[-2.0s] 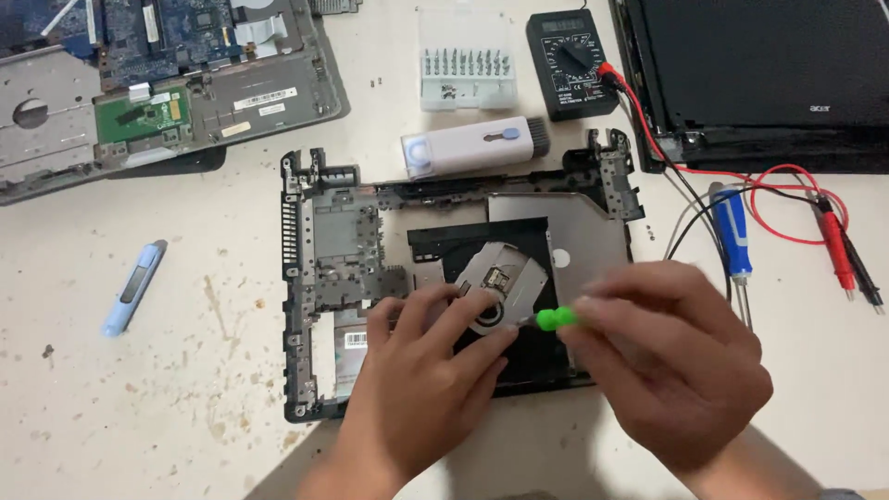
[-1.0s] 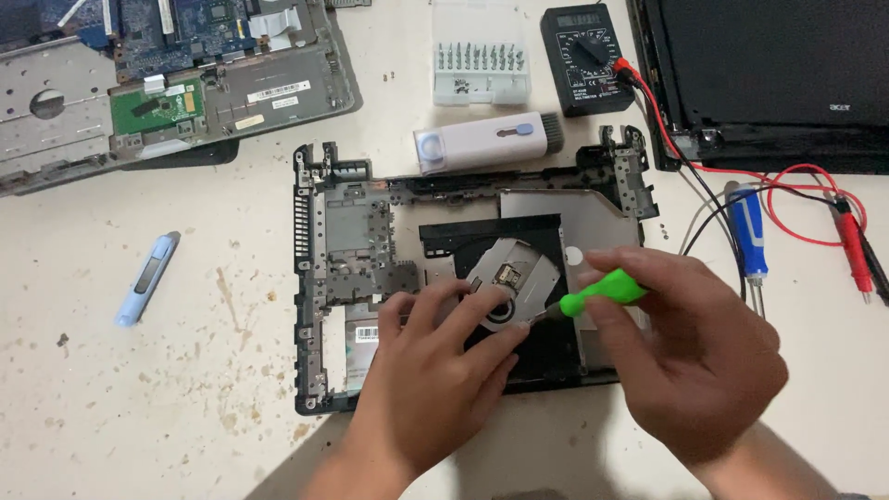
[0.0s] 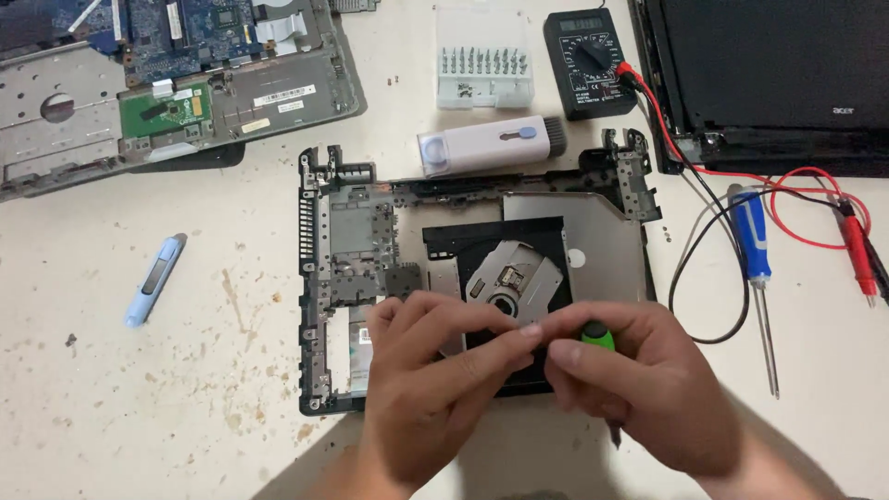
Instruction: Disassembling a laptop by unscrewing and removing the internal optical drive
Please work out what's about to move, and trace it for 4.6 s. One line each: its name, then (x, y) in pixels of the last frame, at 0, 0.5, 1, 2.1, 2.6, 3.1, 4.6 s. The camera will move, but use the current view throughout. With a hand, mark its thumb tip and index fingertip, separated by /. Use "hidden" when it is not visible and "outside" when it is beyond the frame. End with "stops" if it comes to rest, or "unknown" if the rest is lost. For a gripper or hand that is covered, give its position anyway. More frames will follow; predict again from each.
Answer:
green-handled screwdriver: (600, 354) (591, 365) (577, 357) (851, 260) (885, 250) hidden (515, 300)
black and silver optical drive: (511, 296) (511, 296) (511, 296) (511, 296) (511, 296) (507, 303) (498, 316)
left hand: (513, 343)/(544, 337) (518, 358)/(537, 353) (514, 352)/(531, 339) (493, 332)/(510, 327) (485, 332)/(505, 324) (485, 349)/(460, 265) (499, 351)/(476, 266)
right hand: (558, 348)/(536, 347) (526, 371)/(525, 373) (523, 357)/(510, 350) (812, 280)/(835, 296) (839, 258)/(850, 279) unknown

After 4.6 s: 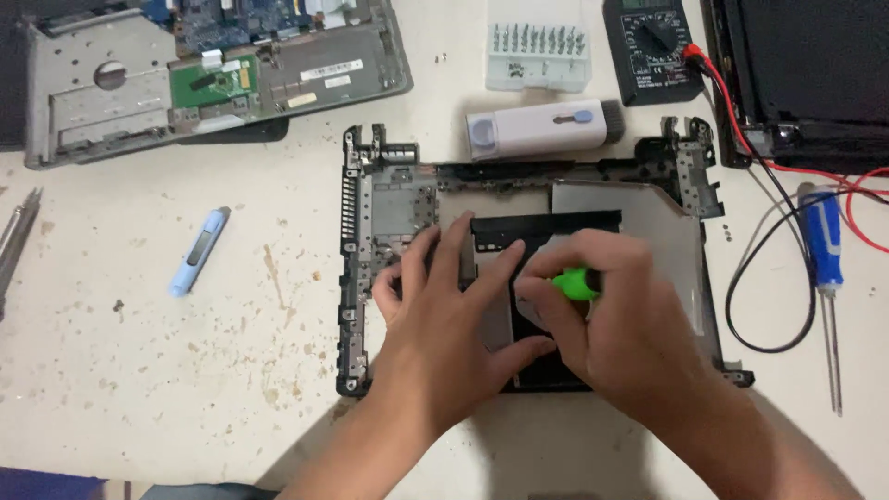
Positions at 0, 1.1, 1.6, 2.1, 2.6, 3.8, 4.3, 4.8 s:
green-handled screwdriver: (572, 285) (562, 275) (556, 271) (552, 283) (550, 286) (556, 280) (560, 278) (563, 285)
right hand: (526, 280)/(536, 266) (543, 277)/(556, 245) (553, 270)/(550, 242) (567, 291)/(566, 258) (554, 284)/(566, 263) (560, 289)/(568, 259) (570, 282)/(572, 253) (564, 287)/(579, 263)

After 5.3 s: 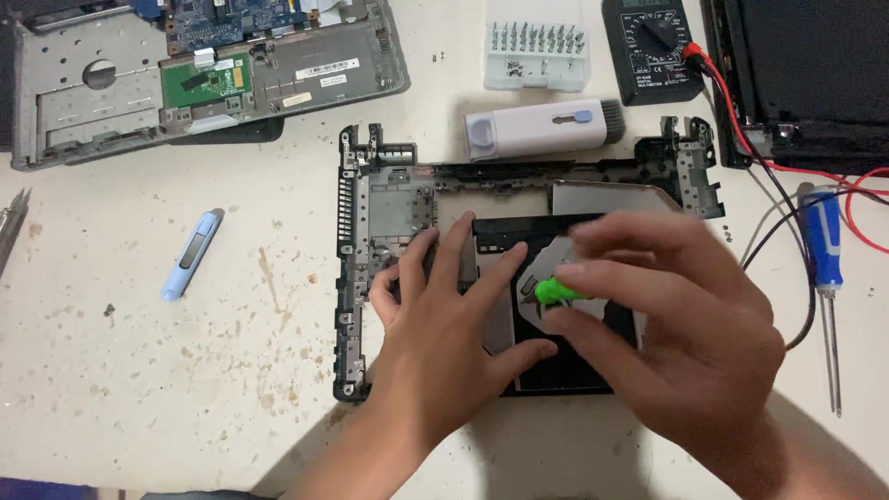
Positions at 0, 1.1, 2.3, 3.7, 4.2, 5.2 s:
green-handled screwdriver: (557, 290) (721, 250) (688, 317) outside (844, 312) (793, 273)
black and silver optical drive: (556, 306) (561, 303) (600, 286) (600, 286) (600, 286) (573, 296)
left hand: (549, 345)/(523, 251) (535, 300)/(538, 297) (550, 325)/(569, 310) (514, 284)/(534, 279) (491, 284)/(491, 231) (532, 339)/(496, 236)
right hand: (561, 299)/(575, 265) (717, 237)/(755, 187) (547, 325)/(544, 336) outside (798, 283)/(784, 281) (552, 330)/(564, 283)

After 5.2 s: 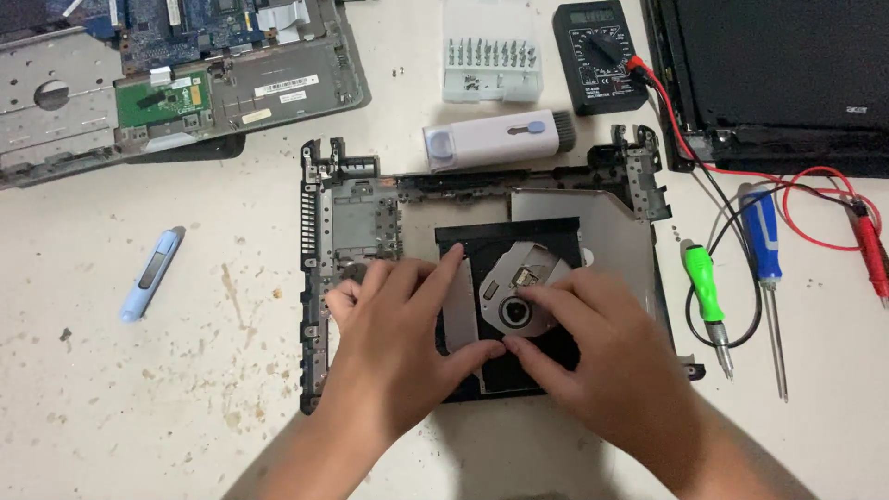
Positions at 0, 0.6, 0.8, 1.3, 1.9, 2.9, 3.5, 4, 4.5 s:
black and silver optical drive: (521, 308) (522, 310) (525, 312) (523, 311) (524, 310) (512, 306) (521, 311) (531, 341) (527, 354)
left hand: (496, 349)/(457, 249) (499, 353)/(460, 250) (501, 354)/(460, 250) (501, 353)/(461, 250) (500, 356)/(460, 248) (415, 265)/(410, 217) (433, 281)/(414, 235) (465, 306)/(458, 231) (469, 315)/(460, 236)
right hand: (512, 339)/(523, 294) (575, 291)/(550, 261) (565, 285)/(549, 265) (562, 273)/(555, 275) (580, 272)/(581, 254) (605, 290)/(613, 231) (619, 289)/(620, 240) (593, 299)/(606, 238) (596, 310)/(610, 248)

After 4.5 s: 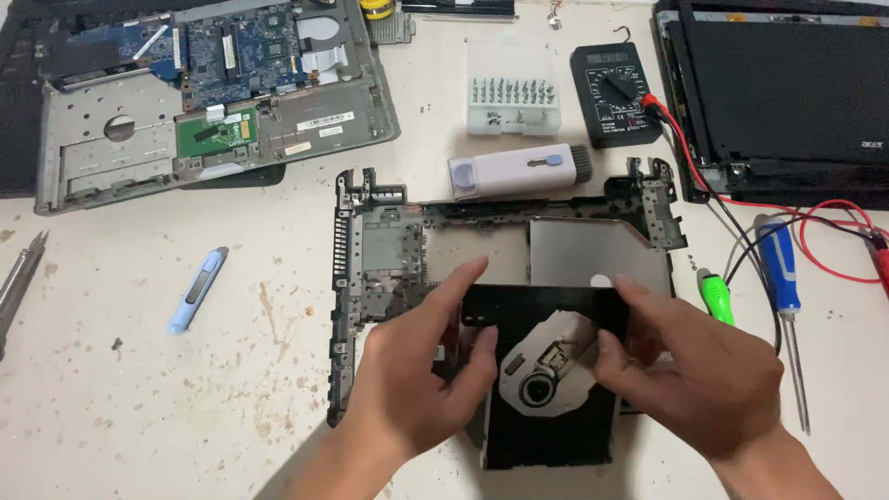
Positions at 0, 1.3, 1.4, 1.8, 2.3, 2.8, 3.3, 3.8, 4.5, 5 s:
black and silver optical drive: (546, 375) (538, 349) (538, 339) (537, 340) (532, 336) (533, 335) (527, 339) (523, 306) (532, 287) (512, 279)
left hand: (490, 337)/(483, 262) (436, 319)/(444, 328) (441, 320)/(444, 325) (450, 323)/(449, 300) (444, 311)/(442, 319) (448, 310)/(449, 317) (463, 306)/(447, 290) (472, 320)/(470, 258) (440, 307)/(472, 282) (450, 335)/(451, 258)
right hand: (612, 336)/(626, 275) (587, 296)/(585, 252) (588, 293)/(585, 251) (593, 297)/(603, 245) (579, 307)/(596, 243) (583, 303)/(604, 244) (576, 304)/(593, 253) (620, 301)/(623, 218) (655, 406)/(644, 258) (634, 400)/(629, 275)

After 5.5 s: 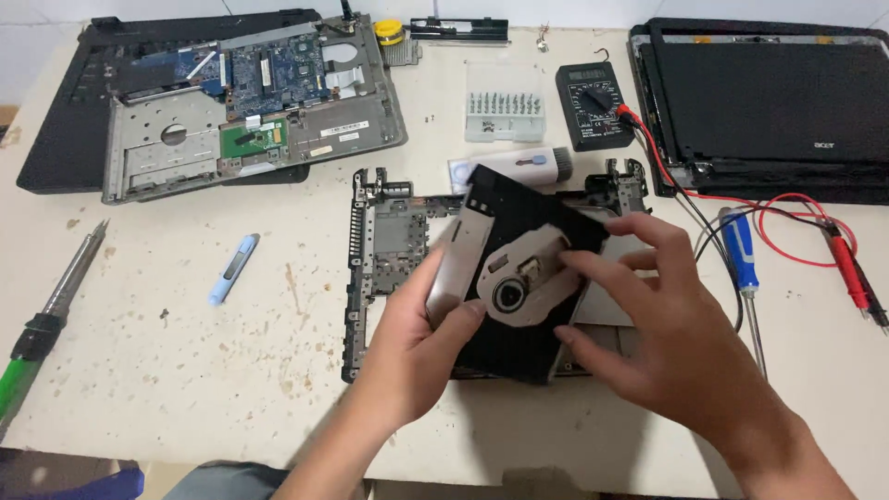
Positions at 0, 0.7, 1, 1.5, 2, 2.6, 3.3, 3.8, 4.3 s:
black and silver optical drive: (517, 278) (524, 312) (527, 326) (528, 341) (527, 345) (526, 344) (509, 271) (507, 299) (501, 299)
left hand: (479, 305)/(490, 242) (478, 335)/(506, 276) (494, 348)/(502, 288) (499, 352)/(511, 297) (496, 358)/(509, 303) (494, 358)/(508, 305) (455, 299)/(478, 275) (463, 296)/(471, 227) (456, 300)/(467, 294)
right hand: (563, 333)/(569, 264) (567, 351)/(579, 325) (569, 334)/(514, 317) (567, 331)/(509, 326) (567, 337)/(505, 328) (564, 338)/(506, 332) (564, 287)/(550, 258) (554, 307)/(558, 314) (552, 312)/(557, 302)

